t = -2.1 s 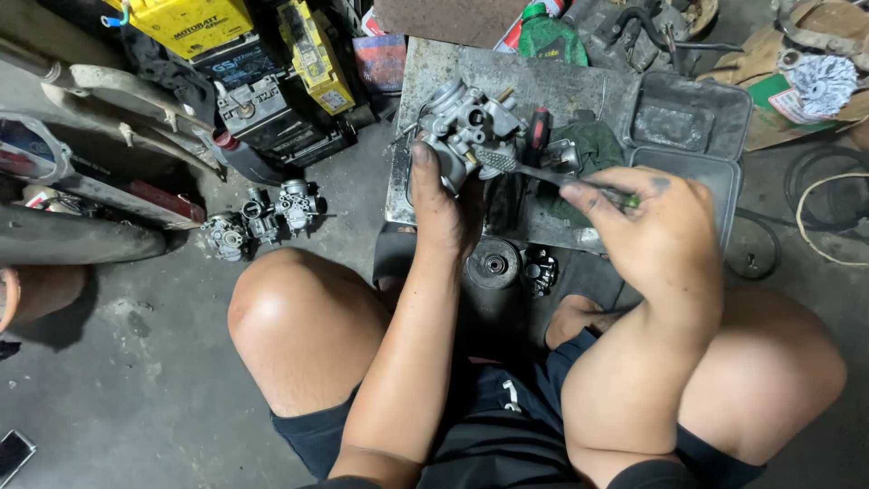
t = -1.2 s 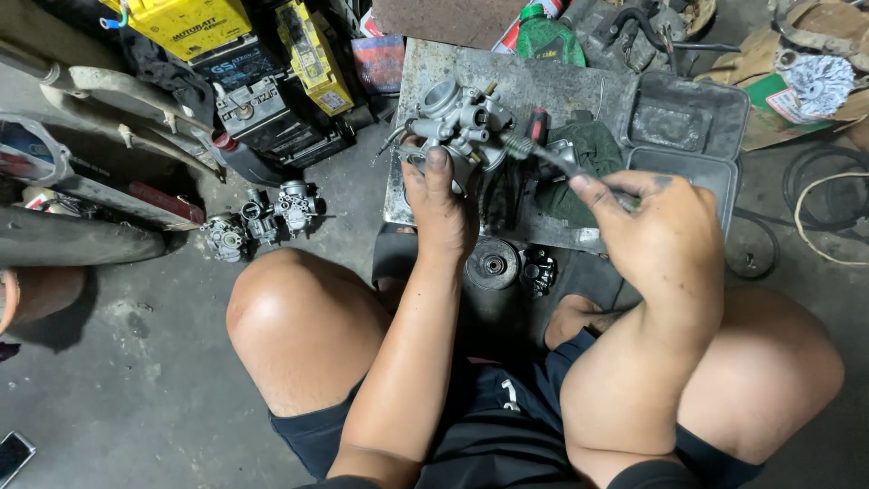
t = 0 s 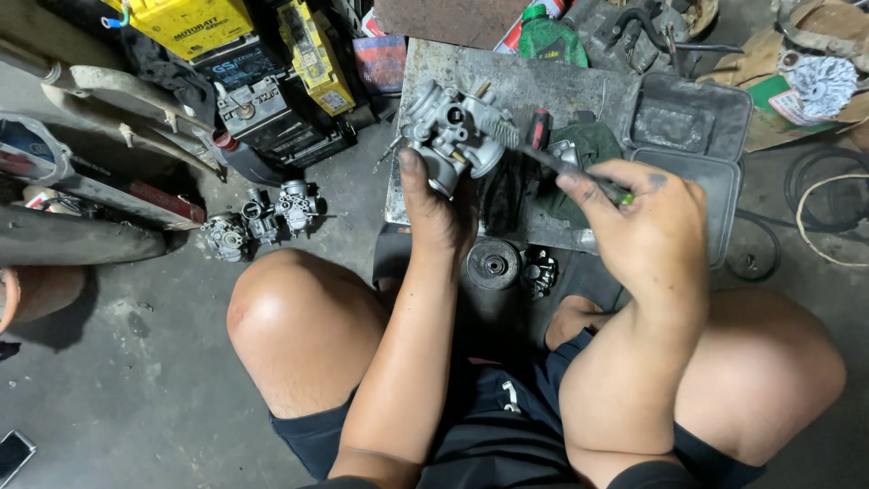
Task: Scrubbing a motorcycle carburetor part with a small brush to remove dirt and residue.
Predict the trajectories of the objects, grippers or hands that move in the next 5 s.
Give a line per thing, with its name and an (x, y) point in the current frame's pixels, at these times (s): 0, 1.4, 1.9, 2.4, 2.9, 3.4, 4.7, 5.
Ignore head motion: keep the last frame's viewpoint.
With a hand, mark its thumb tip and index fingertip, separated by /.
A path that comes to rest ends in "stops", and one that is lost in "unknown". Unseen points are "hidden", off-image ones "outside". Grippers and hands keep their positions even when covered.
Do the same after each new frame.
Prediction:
silver carburetor body: (452, 132) (487, 152) (491, 147) (496, 153) (513, 161) stops
gray and green toothbrush: (559, 166) (570, 163) (595, 172) (586, 172) (568, 159) (573, 160) (599, 181) (601, 174)
left hand: (407, 155)/(436, 120) (463, 180)/(472, 113) (524, 170)/(466, 108) (532, 180)/(481, 112) (563, 196)/(495, 114) (560, 189)/(488, 112) (547, 190)/(507, 118) (548, 191)/(506, 118)
right hand: (563, 176)/(584, 179) (586, 181)/(580, 193) (608, 180)/(615, 192) (605, 182)/(609, 185) (591, 171)/(605, 176) (588, 172)/(608, 186) (618, 190)/(648, 211) (619, 181)/(643, 205)

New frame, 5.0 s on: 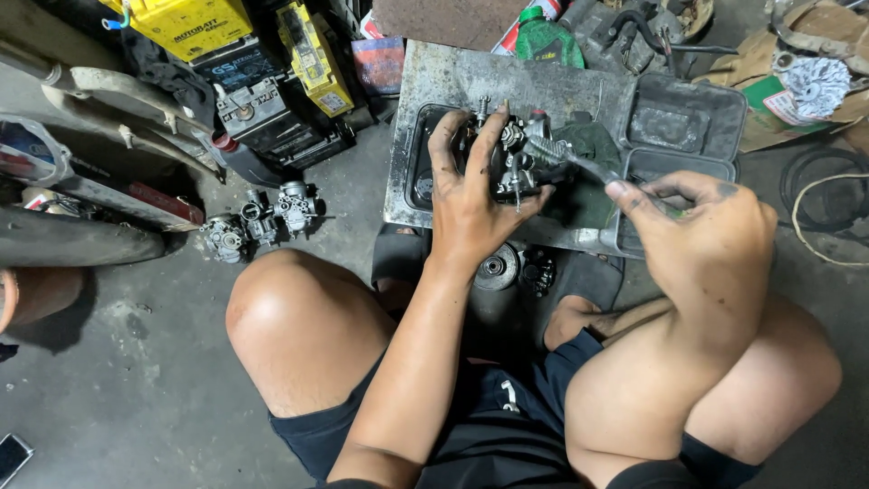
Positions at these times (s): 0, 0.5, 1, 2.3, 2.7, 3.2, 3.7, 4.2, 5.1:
silver carburetor body: (512, 156) (531, 164) (530, 168) (481, 183) (477, 183) (467, 180) (462, 189) (470, 193) (491, 190)
gray and green toothbrush: (597, 173) (598, 156) (603, 141) (571, 170) (580, 167) (586, 166) (577, 168) (574, 146) (599, 189)
left hand: (546, 190)/(503, 117) (546, 205)/(526, 129) (506, 199)/(506, 117) (413, 161)/(499, 131) (407, 166)/(490, 132) (397, 166)/(485, 128) (390, 168)/(486, 134) (401, 168)/(510, 138) (426, 165)/(503, 150)
right hand: (615, 180)/(639, 203) (614, 169)/(641, 188) (623, 155)/(629, 177) (591, 181)/(593, 183) (600, 177)/(602, 185) (607, 179)/(612, 189) (603, 180)/(614, 185) (601, 178)/(596, 175) (554, 198)/(585, 220)

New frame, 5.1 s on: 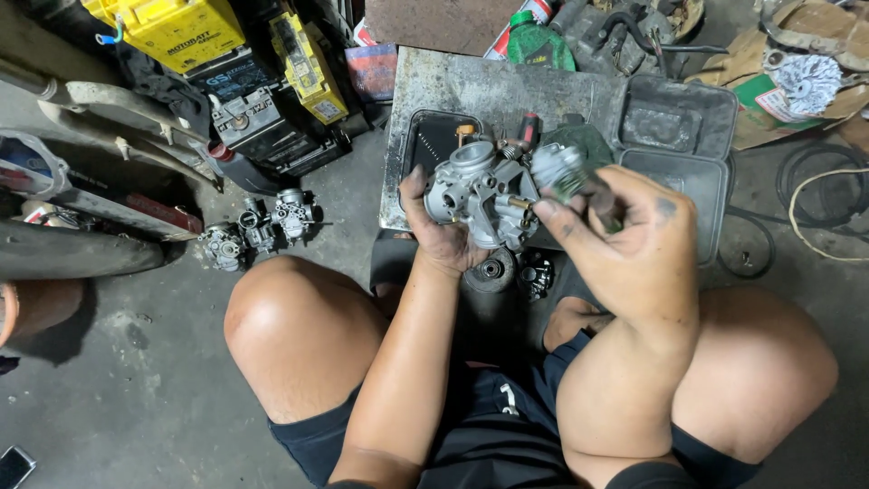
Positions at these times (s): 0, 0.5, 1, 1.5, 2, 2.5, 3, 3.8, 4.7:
silver carburetor body: (481, 193) (494, 185) (516, 172) (478, 153) (453, 143) (442, 146) (445, 138) (450, 135) (463, 128)
gray and green toothbrush: (587, 190) (570, 185) (632, 134) (536, 151) (483, 177) (543, 184) (549, 170) (555, 182) (562, 181)
left hand: (417, 169)/(493, 153) (422, 159)/(508, 146) (465, 203)/(494, 131) (398, 146)/(473, 120) (400, 132)/(469, 126) (389, 128)/(460, 111) (391, 126)/(469, 110) (390, 128)/(454, 100) (409, 106)/(468, 90)
right hand: (542, 200)/(573, 221) (549, 191)/(561, 189) (591, 164)/(612, 208) (549, 157)/(548, 159) (495, 190)/(500, 173) (579, 189)/(574, 197) (582, 185)/(582, 187) (585, 196)/(586, 198) (596, 200)/(595, 206)

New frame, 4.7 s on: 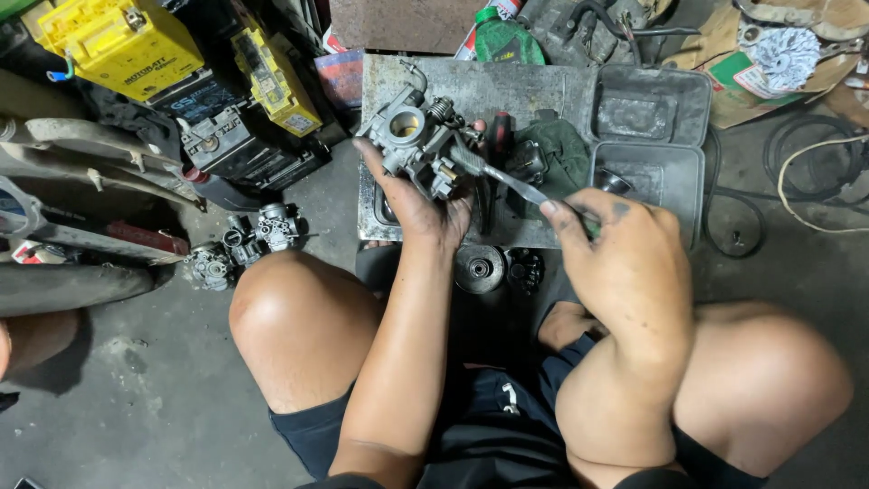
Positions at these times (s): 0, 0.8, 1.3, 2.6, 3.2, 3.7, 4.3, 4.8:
silver carburetor body: (421, 143) (431, 134) (440, 129) (472, 133) (469, 136) (464, 139) (451, 143) (442, 145)
gray and green toothbrush: (524, 190) (527, 183) (530, 181) (562, 184) (560, 201) (557, 202) (570, 199) (560, 215)
left hand: (360, 127)/(424, 102) (382, 112)/(450, 98) (406, 100)/(467, 96) (438, 108)/(491, 110) (409, 120)/(489, 102) (404, 123)/(482, 100) (390, 129)/(470, 103) (379, 135)/(457, 107)
right hand: (558, 209)/(560, 214) (558, 197)/(551, 199) (561, 195)/(547, 198) (600, 200)/(586, 200) (587, 217)/(591, 223) (586, 215)/(588, 223) (598, 215)/(606, 216) (578, 228)/(592, 242)

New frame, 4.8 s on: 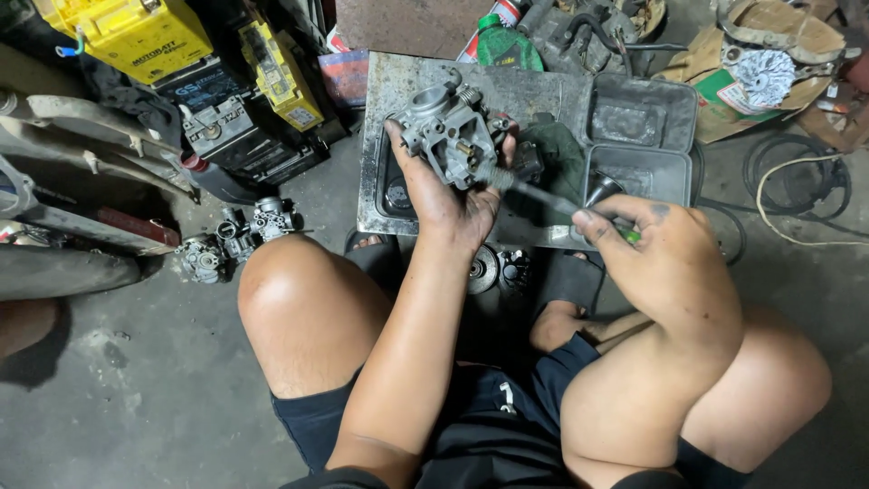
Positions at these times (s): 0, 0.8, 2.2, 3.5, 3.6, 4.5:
silver carburetor body: (448, 136) (442, 134) (404, 138) (392, 143) stops
gray and green toothbrush: (561, 205) (527, 195) (511, 190) (498, 200) (500, 199) (507, 187)
left hand: (388, 123)/(463, 100) (382, 121)/(458, 96) (350, 130)/(371, 138) (330, 138)/(355, 138) (335, 138)/(354, 139) (337, 141)/(350, 138)
right hand: (577, 216)/(590, 231) (545, 208)/(552, 212) (526, 197)/(542, 207) (513, 209)/(526, 213) (516, 207)/(530, 206) (524, 198)/(537, 204)

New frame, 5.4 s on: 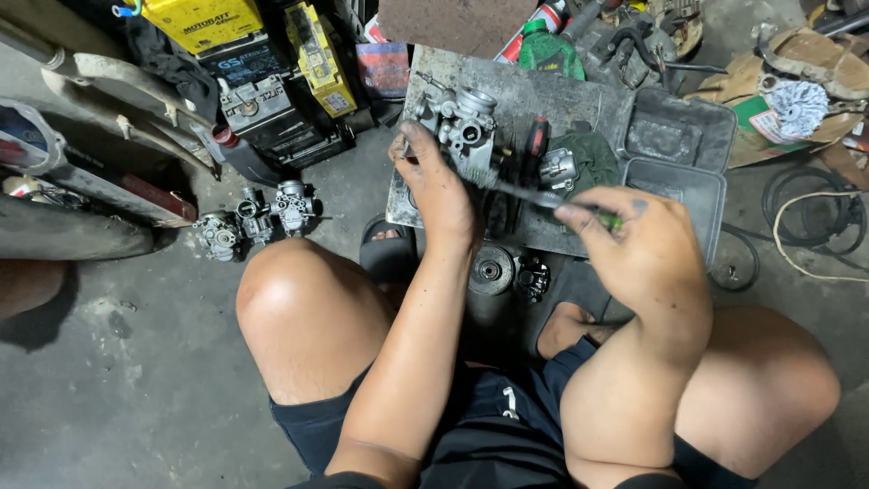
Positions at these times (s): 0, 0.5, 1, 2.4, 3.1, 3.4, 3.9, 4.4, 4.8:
silver carburetor body: (458, 130) (459, 131) (476, 135) (513, 148) (509, 151) (507, 143) (492, 137) stops
gray and green toothbrush: (543, 198) (559, 185) (568, 185) (571, 197) (569, 201) (569, 193) (556, 208) stops
left hand: (405, 131)/(411, 129) (408, 132)/(415, 131) (433, 119)/(434, 123) (490, 119)/(474, 122) (486, 119)/(469, 129) (482, 119)/(459, 129) (464, 117)/(443, 131) stops
right hand: (560, 209)/(568, 212) (579, 198)/(589, 205) (594, 192)/(599, 190) (592, 207)/(600, 210) (587, 208)/(599, 212) (588, 203)/(598, 210) (572, 217)/(583, 225) (577, 212)/(585, 226) (576, 211)/(587, 222)

